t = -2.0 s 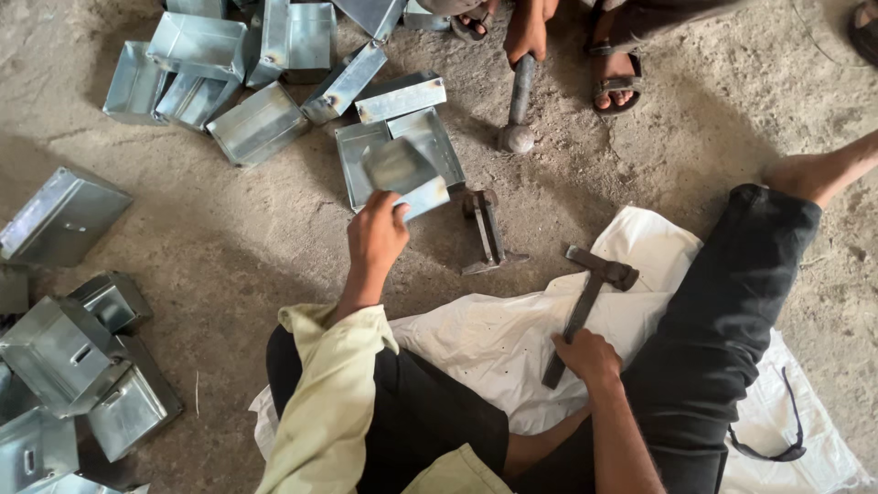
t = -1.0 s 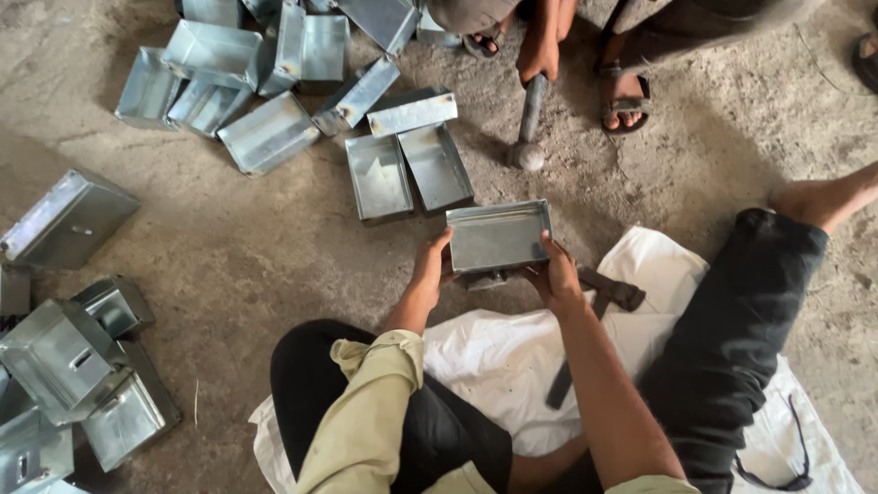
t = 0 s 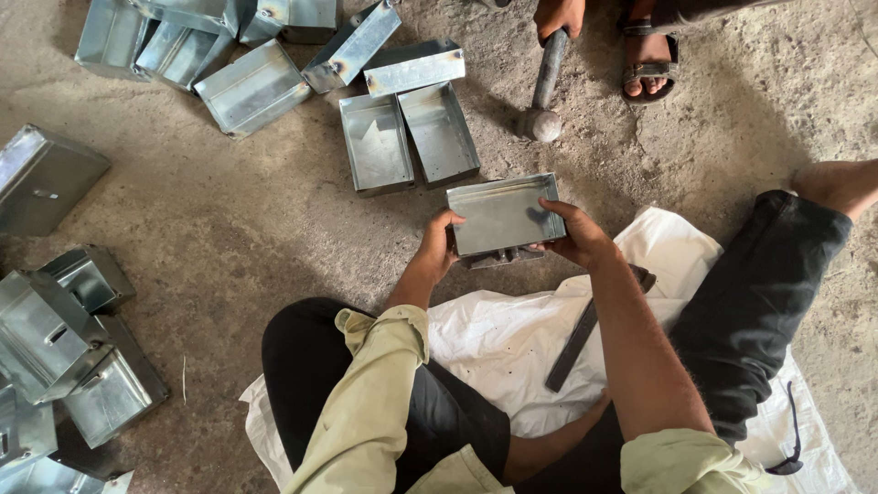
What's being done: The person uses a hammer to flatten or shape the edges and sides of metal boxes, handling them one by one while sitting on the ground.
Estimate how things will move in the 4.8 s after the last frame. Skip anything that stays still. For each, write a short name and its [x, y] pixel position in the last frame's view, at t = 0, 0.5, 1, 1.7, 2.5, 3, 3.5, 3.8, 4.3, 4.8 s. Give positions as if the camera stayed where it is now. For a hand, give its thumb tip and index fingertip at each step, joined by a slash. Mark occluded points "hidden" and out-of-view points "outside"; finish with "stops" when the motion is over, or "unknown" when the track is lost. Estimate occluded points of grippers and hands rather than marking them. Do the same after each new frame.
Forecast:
dark flat-handled hammer: [584, 324] [584, 324] [603, 305] [630, 280] [525, 259] stops
left hand: [459, 216]/[466, 215] [460, 213]/[468, 212] [440, 200]/[446, 198] [456, 203]/[441, 183] [459, 202]/[452, 183] [460, 203]/[455, 185] [420, 192]/[422, 183] stops
right hand: [543, 199]/[533, 205] [545, 197]/[535, 205] [561, 347]/[599, 324] [637, 332]/[606, 337] [543, 296]/[532, 318] stops

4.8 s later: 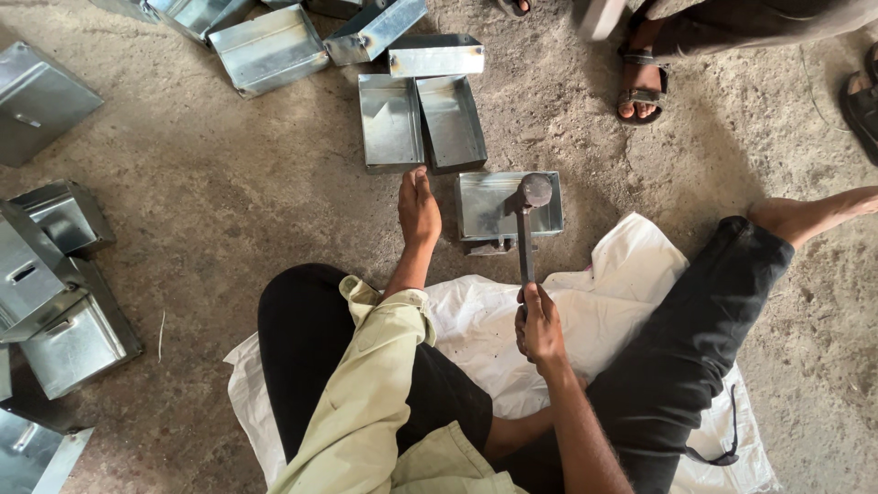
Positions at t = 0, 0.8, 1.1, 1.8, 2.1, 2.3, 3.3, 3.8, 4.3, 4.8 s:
dark flat-handled hammer: [527, 246] [524, 244] [524, 246] [524, 244] [533, 252] [559, 253] [582, 295] [575, 315] stops
open galvanized metal box: [509, 204] [509, 204] [509, 204] [509, 204] [505, 204] [503, 207] [4, 365] stops
open galvanized metal box: [391, 121] [391, 121] [391, 121] [391, 121] [391, 121] [391, 121] [381, 118] [469, 203] [511, 223] [505, 216]
left hand: [419, 173]/[423, 167] [416, 171]/[423, 165] [415, 172]/[422, 166] [438, 173]/[429, 171] [464, 191]/[449, 170] [456, 190]/[446, 158] [361, 156]/[351, 157] [401, 194]/[408, 191] [472, 186]/[471, 179] [458, 188]/[459, 197]
right hand: [535, 281]/[520, 303] [533, 281]/[521, 303] [533, 280]/[521, 304] [533, 283]/[520, 304] [541, 289]/[525, 308] [564, 300]/[544, 317] [555, 325]/[552, 334] [579, 261]/[571, 241] [542, 225]/[532, 235] [537, 198]/[524, 207]

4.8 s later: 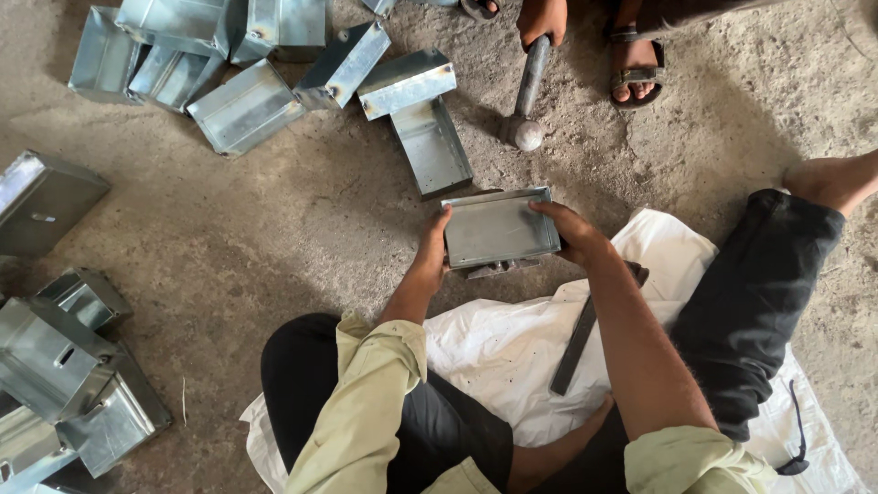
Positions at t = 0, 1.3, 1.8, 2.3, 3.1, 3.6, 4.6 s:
dark flat-handled hammer: [583, 327] [583, 327] [593, 307] [596, 291] [511, 268] [509, 267] [508, 275]
left hand: [447, 208]/[456, 214] [447, 204]/[461, 217] [410, 203]/[411, 202] [428, 206]/[420, 196] [437, 210]/[425, 199] [438, 209]/[425, 199] [413, 200]/[415, 197]
right hand: [533, 204]/[526, 213] [547, 184]/[538, 203] [572, 330]/[594, 323] [616, 332]/[584, 342] [542, 304]/[530, 326] stops

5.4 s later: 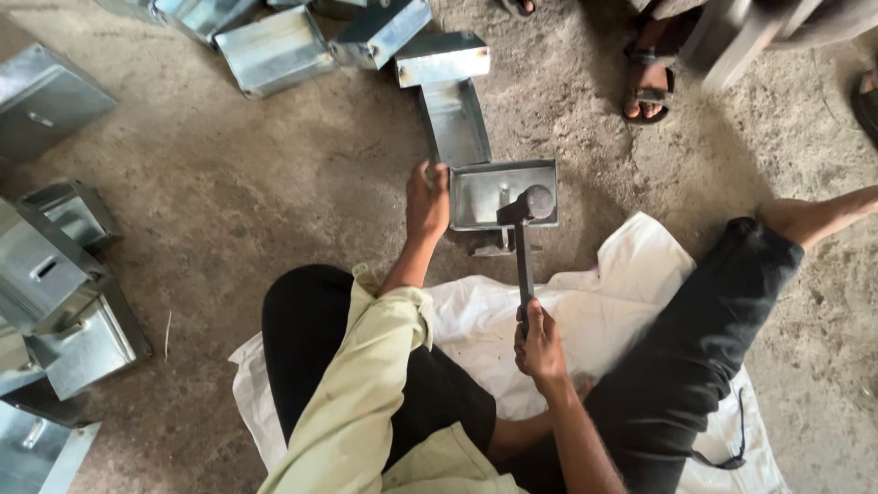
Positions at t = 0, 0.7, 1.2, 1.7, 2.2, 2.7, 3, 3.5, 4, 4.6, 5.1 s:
dark flat-handled hammer: [524, 261] [539, 252] [529, 248] [529, 246] [529, 248] [524, 257] [556, 264] [536, 250] [524, 247] [526, 247] [504, 247]
left hand: [441, 163]/[424, 155] [475, 181]/[464, 167] [473, 174]/[467, 170] [423, 155]/[426, 161] [360, 157]/[374, 157] [467, 211]/[440, 193] [463, 202]/[450, 159] [468, 201]/[453, 168] [465, 196]/[451, 170] [458, 166]/[436, 161] [384, 155]/[391, 159]
right hand: [538, 297]/[519, 320] [549, 297]/[531, 317] [539, 289]/[524, 311] [538, 285]/[526, 310] [539, 286]/[528, 311] [530, 299]/[518, 322] [562, 304]/[543, 327] [547, 289]/[533, 315] [537, 285]/[527, 316] [538, 286]/[526, 316] [516, 288]/[517, 308]

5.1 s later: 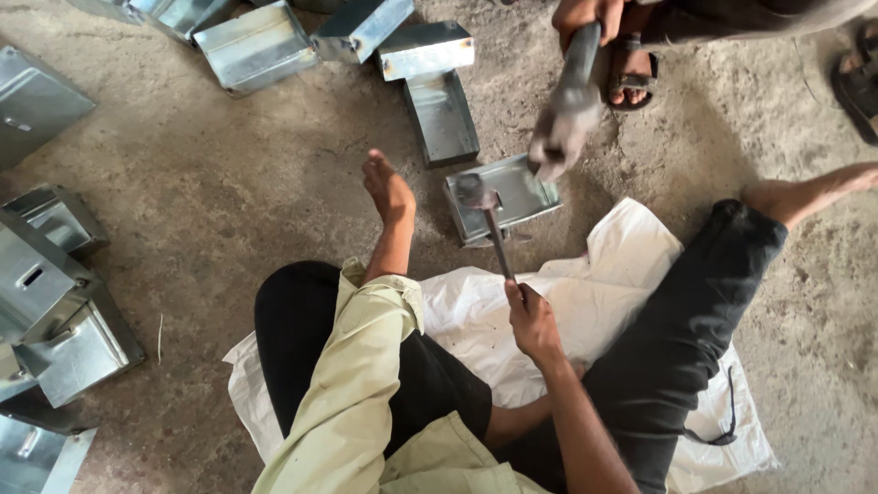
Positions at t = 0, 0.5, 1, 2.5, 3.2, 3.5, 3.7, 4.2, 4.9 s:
dark flat-handled hammer: [498, 244] [525, 249] [545, 266] [564, 299] [557, 296] [559, 295] [561, 294] [547, 303] [547, 303]
open galvanized metal box: [503, 198] [502, 199] [511, 221] hidden hidden hidden hidden hidden hidden
open galvanized metal box: [440, 119] [440, 119] [440, 119] [440, 119] [394, 193] [433, 186] [436, 182] [487, 203] [493, 193]
left hand: [375, 156]/[382, 160] [459, 197]/[445, 163] [464, 207]/[455, 169] [447, 189]/[441, 155] [346, 190]/[330, 170] [416, 183]/[422, 184] [419, 182]/[423, 184] [431, 183]/[415, 172] [458, 200]/[443, 187]
right hand: [511, 284]/[512, 304] [521, 291]/[518, 312] [538, 313]/[529, 324] [528, 324]/[535, 350] [521, 326]/[536, 342] [528, 317]/[531, 337] [532, 319]/[536, 340] [522, 198]/[520, 183] [529, 208]/[517, 203]

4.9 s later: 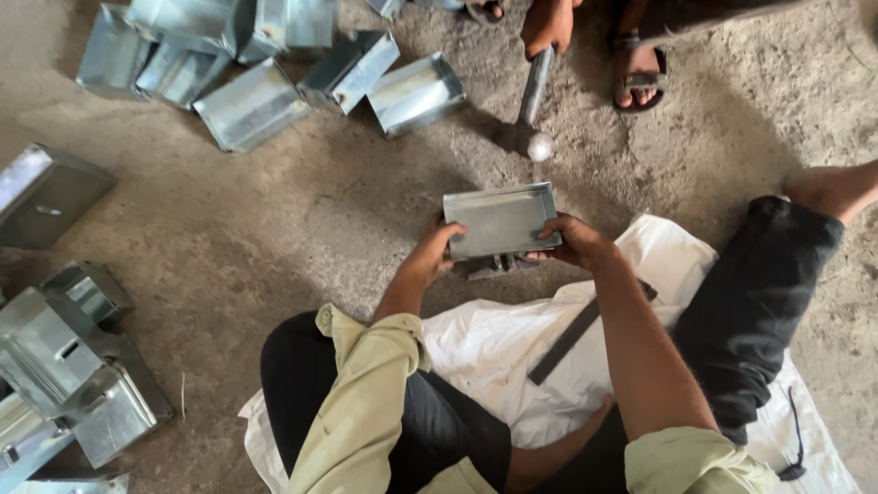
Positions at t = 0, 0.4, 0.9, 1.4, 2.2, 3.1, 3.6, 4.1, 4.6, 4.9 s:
dark flat-handled hammer: [580, 324] [580, 324] [580, 324] [580, 324] [595, 306] [528, 263] [523, 259] [521, 261] stops
left hand: [466, 231]/[453, 218] [467, 228]/[456, 214] [465, 233]/[458, 214] [464, 233]/[458, 215] [421, 205]/[413, 198] [454, 223]/[440, 193] [453, 227]/[446, 197] [455, 225]/[445, 197] [411, 198]/[409, 187] [393, 195]/[394, 182]
right hand: [542, 231]/[531, 226] [541, 214]/[529, 215] [540, 213]/[528, 216] [540, 213]/[529, 215] [573, 324]/[603, 318] [545, 304]/[532, 329] [540, 300]/[530, 326] stops

